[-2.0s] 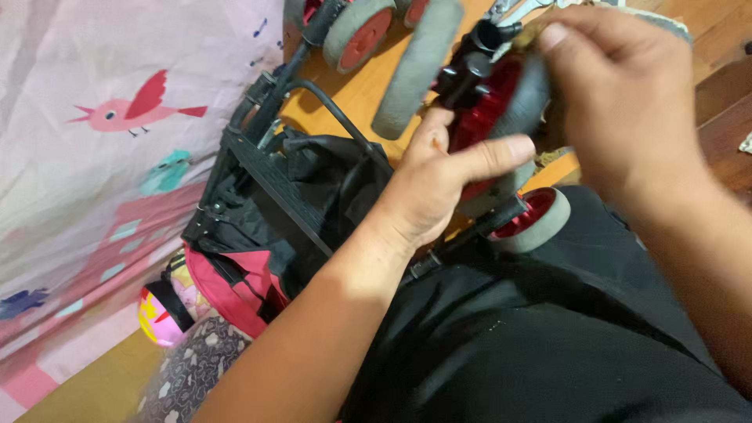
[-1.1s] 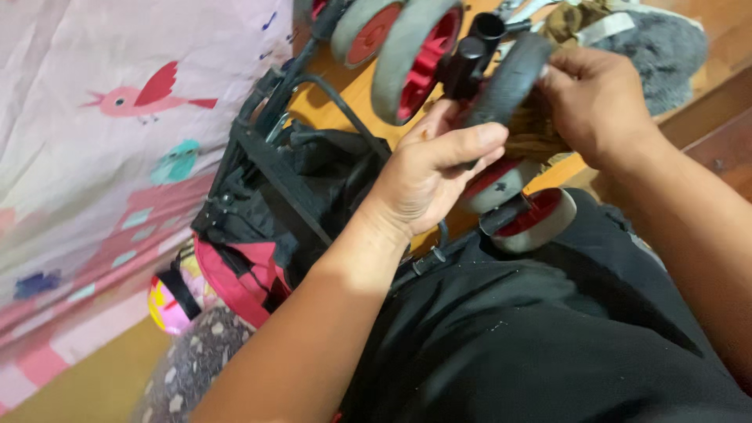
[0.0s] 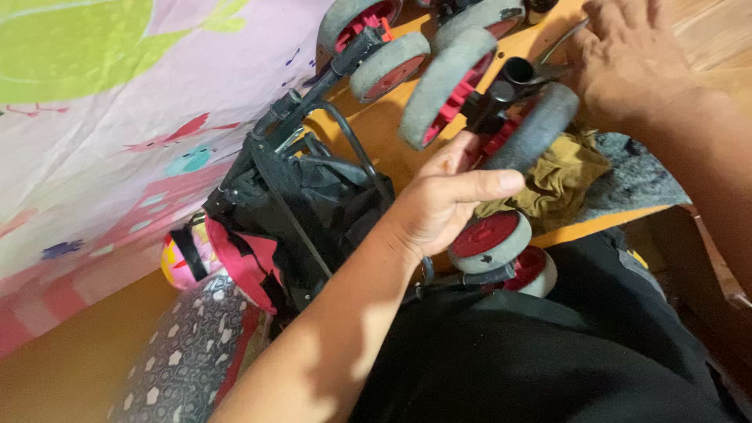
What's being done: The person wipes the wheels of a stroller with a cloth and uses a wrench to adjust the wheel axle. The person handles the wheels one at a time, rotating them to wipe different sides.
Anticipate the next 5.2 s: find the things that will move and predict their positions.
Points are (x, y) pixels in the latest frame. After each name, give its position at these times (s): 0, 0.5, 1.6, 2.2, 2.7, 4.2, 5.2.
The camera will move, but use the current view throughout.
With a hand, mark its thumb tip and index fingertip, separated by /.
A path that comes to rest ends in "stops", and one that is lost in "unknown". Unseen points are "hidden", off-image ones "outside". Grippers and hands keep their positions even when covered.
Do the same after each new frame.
detached twin stroller wheel assembly: (493, 106) (433, 160) (410, 191) (405, 150) (414, 144) (423, 152) (440, 191)
silver slip-joint pliers: (565, 41) (577, 140) (487, 225) (437, 247) (424, 241) (389, 258) (434, 227)
left hand: (511, 179)/(517, 130) (445, 227)/(459, 181) (435, 257)/(446, 200) (415, 168)/(430, 171) (416, 172)/(432, 164) (462, 234)/(481, 204) (393, 210)/(399, 238)
right hand: (582, 99)/(587, 33) (621, 168)/(612, 185) (497, 247)/(482, 255) (457, 308)/(422, 262) (433, 262)/(408, 260) (437, 316)/(363, 251) (457, 251)/(437, 253)

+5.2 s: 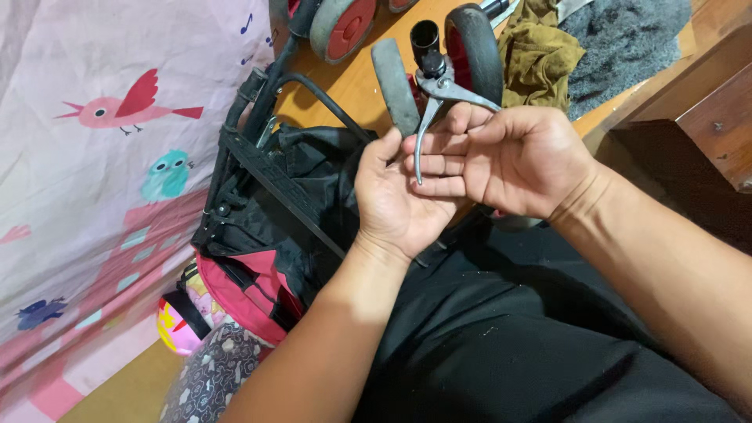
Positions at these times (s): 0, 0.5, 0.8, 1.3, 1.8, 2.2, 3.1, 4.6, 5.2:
detached twin stroller wheel assembly: (435, 71) (430, 69) (429, 73) (419, 59) (413, 56) (420, 63) (409, 28) (369, 52) (412, 77)
olive-brown cloth: (538, 61) (538, 61) (538, 61) (538, 61) (525, 35) (528, 39) (520, 34) (472, 14) outside
silver slip-joint pliers: (443, 106) (443, 109) (443, 115) (440, 111) (435, 105) (450, 103) (453, 74) (411, 96) (446, 129)
left hand: (391, 122)/(409, 143) (411, 106)/(458, 100) (422, 98)/(459, 93) (420, 86)/(453, 91) (422, 86)/(451, 92) (434, 87)/(461, 87) (431, 59)/(454, 62) (386, 78)/(434, 74) (419, 104)/(467, 108)
right hand: (477, 123)/(457, 130) (472, 144)/(467, 153) (476, 147)/(466, 149) (482, 153)/(473, 141) (538, 75)/(548, 58) outside/(530, 11) (477, 24)/outside (468, 69)/(462, 20) (450, 43)/outside

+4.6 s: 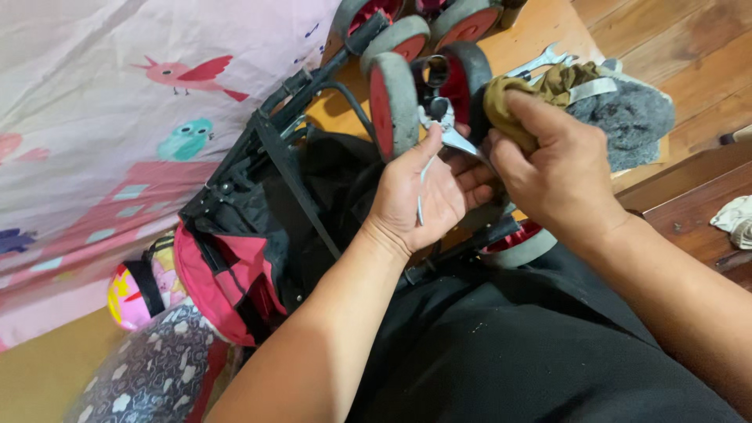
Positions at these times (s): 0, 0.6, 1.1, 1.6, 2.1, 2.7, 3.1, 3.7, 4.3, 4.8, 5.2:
detached twin stroller wheel assembly: (430, 101) (457, 130) (417, 107) (430, 91) (430, 91) (430, 91) (415, 110) (430, 97) (467, 69) (464, 81) (434, 119)
olive-brown cloth: (529, 103) (532, 92) (522, 120) (534, 116) (528, 121) (552, 105) stops
silver slip-joint pliers: (445, 143) (465, 178) (445, 181) (456, 169) (459, 160) (474, 146) (474, 153) (494, 123) (475, 128) (498, 120) (508, 115)
left hand: (430, 123)/(468, 132) (449, 151)/(487, 166) (428, 137)/(451, 156) (466, 157)/(474, 160) (459, 163)/(470, 164) (471, 163)/(484, 166) (392, 124)/(414, 130) (382, 141)/(403, 124) (406, 100)/(458, 106) (398, 117)/(418, 101) (362, 82)/(391, 83)
right hand: (499, 136)/(504, 99) (487, 111)/(516, 69) (484, 167)/(479, 139) (488, 165)/(485, 141) (526, 145)/(536, 121) (481, 148)/(481, 139) (474, 164)/(488, 170) (507, 135)/(482, 136) (483, 170)/(477, 158) (512, 181)/(475, 154) (563, 157)/(539, 136)

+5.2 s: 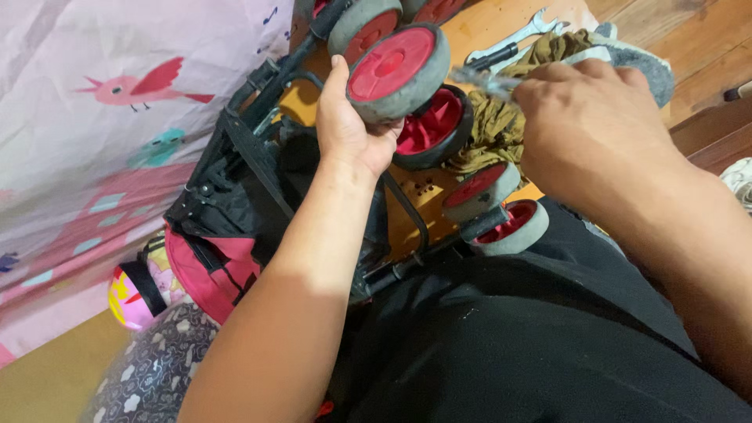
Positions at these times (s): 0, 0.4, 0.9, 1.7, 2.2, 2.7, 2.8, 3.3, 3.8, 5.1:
detached twin stroller wheel assembly: (414, 99) (414, 113) (416, 140) (450, 91) (430, 103) (446, 98) (442, 104) (413, 71) (411, 67) (417, 88)
silver slip-joint pliers: (496, 86) (492, 96) (475, 129) (495, 121) (474, 121) (487, 99) (481, 105) (479, 79) (477, 85) (479, 106)
left hand: (335, 62)/(368, 59) (352, 49)/(390, 56) (387, 63)/(390, 82) (433, 72)/(420, 77) (402, 113)/(398, 113) (442, 128)/(435, 104) (458, 131)/(453, 113) (430, 95)/(403, 89) (427, 92)/(396, 73) (437, 114)/(424, 104)
right hand: (558, 130)/(532, 107) (542, 122)/(505, 95) (529, 143)/(494, 117) (529, 156)/(510, 163) (510, 162)/(477, 150) (493, 123)/(496, 129) (490, 124)/(493, 128) (533, 131)/(503, 87) (532, 140)/(506, 95) (493, 129)/(484, 118)

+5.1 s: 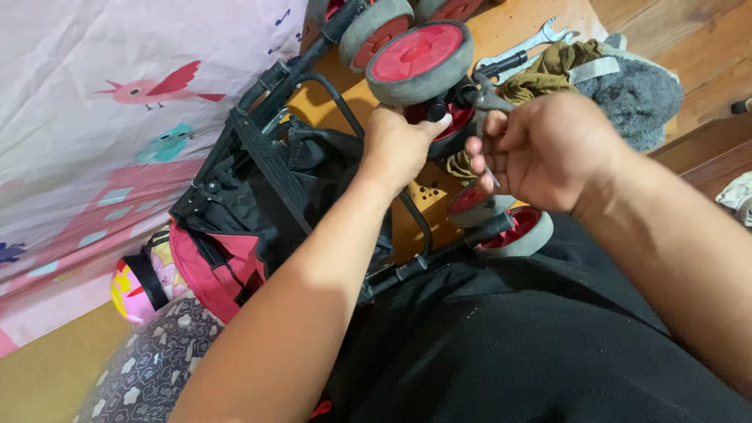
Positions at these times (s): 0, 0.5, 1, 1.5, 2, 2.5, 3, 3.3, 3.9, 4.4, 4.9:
detached twin stroller wheel assembly: (430, 92) (443, 58) (447, 65) (450, 66) (439, 77) (445, 77) (448, 67) (443, 65) (450, 58) (462, 53) (460, 62)
silver slip-joint pliers: (490, 112) (482, 87) (478, 104) (470, 108) (464, 116) (471, 105) (474, 104) (475, 106) (478, 99) (488, 89) (490, 104)
left hand: (447, 118)/(434, 108) (442, 113)/(451, 122) (380, 36)/(416, 57) (411, 57)/(478, 63) (424, 77)/(464, 83) (431, 63)/(480, 85) (431, 43)/(448, 71) (422, 57)/(437, 74) (420, 57)/(444, 91) (456, 46)/(491, 76) (476, 65)/(485, 84)
right hand: (502, 134)/(494, 123) (492, 122)/(485, 130) (494, 137)/(500, 140) (487, 148)/(498, 125) (490, 149)/(498, 117) (483, 149)/(494, 130) (495, 150)/(499, 136) (497, 156)/(494, 129) (501, 143)/(502, 126) (496, 100)/(526, 90) (494, 124)/(519, 102)

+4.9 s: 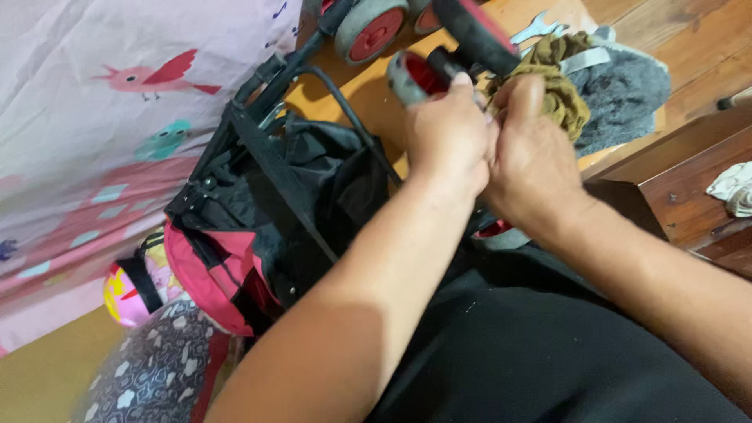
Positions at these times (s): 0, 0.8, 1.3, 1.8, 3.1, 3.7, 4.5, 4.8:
detached twin stroller wheel assembly: (449, 61) (448, 62) (459, 80) (449, 81) (440, 105) (453, 115) (443, 136) (441, 136)
olive-brown cloth: (550, 92) (550, 92) (536, 102) (538, 101) (552, 102) (598, 138) (594, 106) (561, 132)
silver slip-joint pliers: (479, 101) (459, 76) (454, 106) (453, 112) (438, 139) (450, 148) (441, 166) (435, 166)
left hand: (464, 65)/(473, 83) (477, 73)/(494, 92) (480, 84)/(470, 125) (480, 96)/(469, 133) (451, 132)/(459, 144) (481, 133)/(467, 177) (471, 148)/(470, 183) (464, 153)/(450, 191)
right hand: (484, 119)/(508, 98) (473, 121)/(492, 103) (543, 127)/(554, 100) (550, 46)/(543, 55) (503, 135)/(466, 129) (521, 80)/(491, 66) (510, 140)/(483, 133) (487, 131)/(484, 123)

